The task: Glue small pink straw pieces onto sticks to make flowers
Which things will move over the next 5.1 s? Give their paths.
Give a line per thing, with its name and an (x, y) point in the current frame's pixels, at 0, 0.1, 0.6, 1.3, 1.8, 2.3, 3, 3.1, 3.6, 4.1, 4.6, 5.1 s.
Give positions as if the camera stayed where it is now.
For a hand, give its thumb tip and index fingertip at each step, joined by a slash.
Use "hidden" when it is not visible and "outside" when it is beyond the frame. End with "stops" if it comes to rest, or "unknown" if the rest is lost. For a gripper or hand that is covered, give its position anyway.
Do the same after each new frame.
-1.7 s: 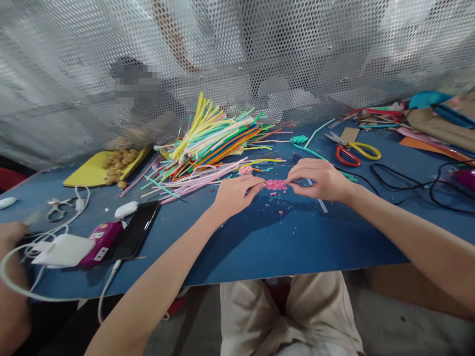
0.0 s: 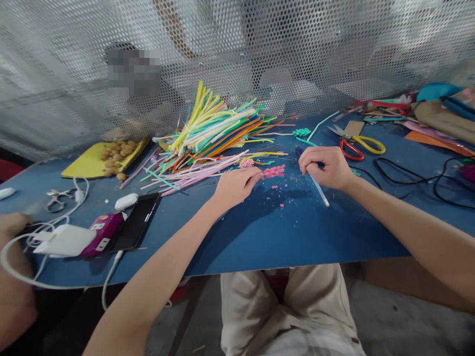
bright pink straw flower: (274, 172) (272, 169) (276, 171) (277, 172) (269, 166) (256, 166) (278, 185) (278, 185) (279, 183) (275, 172) stops
left hand: (260, 175)/(260, 178) (258, 174)/(260, 177) (260, 175)/(261, 179) (261, 176)/(261, 179) (256, 172)/(258, 167) (250, 178)/(247, 177) (268, 180)/(269, 178) (270, 181)/(270, 180) (269, 181)/(270, 179) (264, 177)/(266, 168) (266, 179)/(269, 169) (265, 177)/(266, 168)
right hand: (311, 166)/(307, 177) (310, 167)/(307, 176) (286, 180)/(281, 162) (288, 177)/(283, 163) (297, 161)/(295, 162) (293, 170)/(291, 171) (279, 185)/(276, 182) (278, 186)/(276, 183) (283, 181)/(277, 183) (300, 160)/(300, 163) (290, 173)/(289, 172) (292, 170)/(293, 170)

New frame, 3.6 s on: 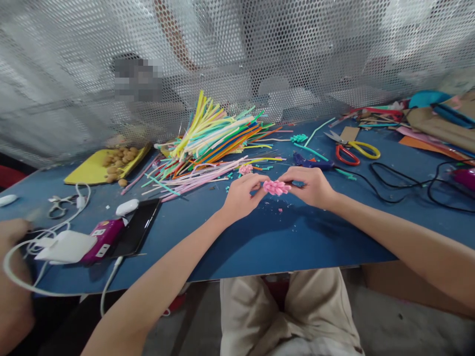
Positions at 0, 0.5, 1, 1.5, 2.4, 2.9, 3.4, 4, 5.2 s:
bright pink straw flower: (277, 188) (274, 177) (273, 179) (272, 179) (262, 184) stops
white earbud case: (127, 208) (127, 208) (127, 208) (127, 208) (127, 208) (124, 201) (121, 195) (272, 179) (267, 196)
left hand: (267, 186)/(269, 184) (263, 183)/(265, 174) (264, 184)/(268, 174) (263, 183)/(264, 174) (182, 154)/(184, 157) unknown
right hand: (280, 186)/(275, 188) (296, 166)/(297, 169) (287, 179)/(286, 178) (289, 175)/(290, 176) (288, 172)/(289, 173) (287, 172)/(285, 175) (288, 169)/(286, 173) (274, 196)/(269, 183) (270, 199)/(267, 196)

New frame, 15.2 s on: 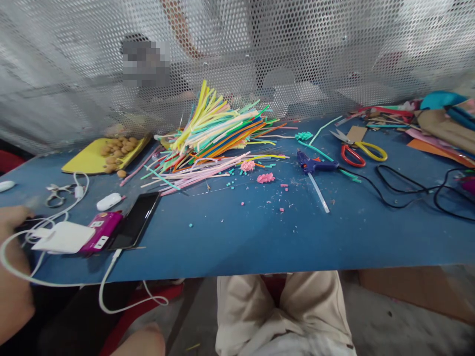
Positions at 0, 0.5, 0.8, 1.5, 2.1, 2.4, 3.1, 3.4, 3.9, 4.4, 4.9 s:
small pink straw piece: (284, 185) (284, 185) (284, 185) (284, 185) (284, 184) (284, 183) (282, 178) stops

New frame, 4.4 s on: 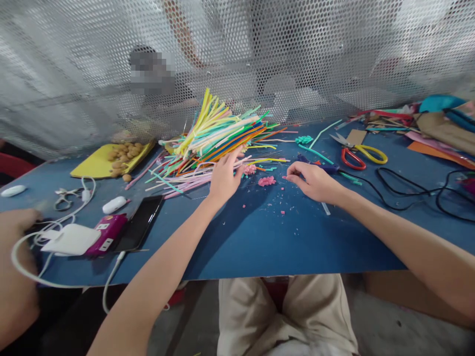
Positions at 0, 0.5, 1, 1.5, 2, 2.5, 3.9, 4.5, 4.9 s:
bright pink straw flower: (266, 181) (266, 181) (266, 181) (266, 181) (268, 182) (273, 176) (279, 177) (280, 181) (282, 184)
light pink straw flower: (249, 169) (250, 169) (254, 165) (260, 173) (260, 173) hidden hidden hidden hidden
small pink straw piece: (284, 177) (283, 179) (283, 180) (281, 189) (285, 203) stops
left hand: (246, 166)/(246, 152) (249, 175)/(248, 168) (250, 169)/(250, 163) (248, 170)/(254, 160) (259, 187)/(258, 183) (259, 177)/(261, 175) (269, 182)/(270, 177) stops
right hand: (287, 177)/(290, 179) (287, 179)/(290, 181) (286, 182)/(290, 183) (285, 190)/(288, 191) (286, 196)/(281, 200) (288, 180)/(280, 169) (283, 182)/(280, 177) (290, 181)/(283, 180) (289, 181)/(286, 183)

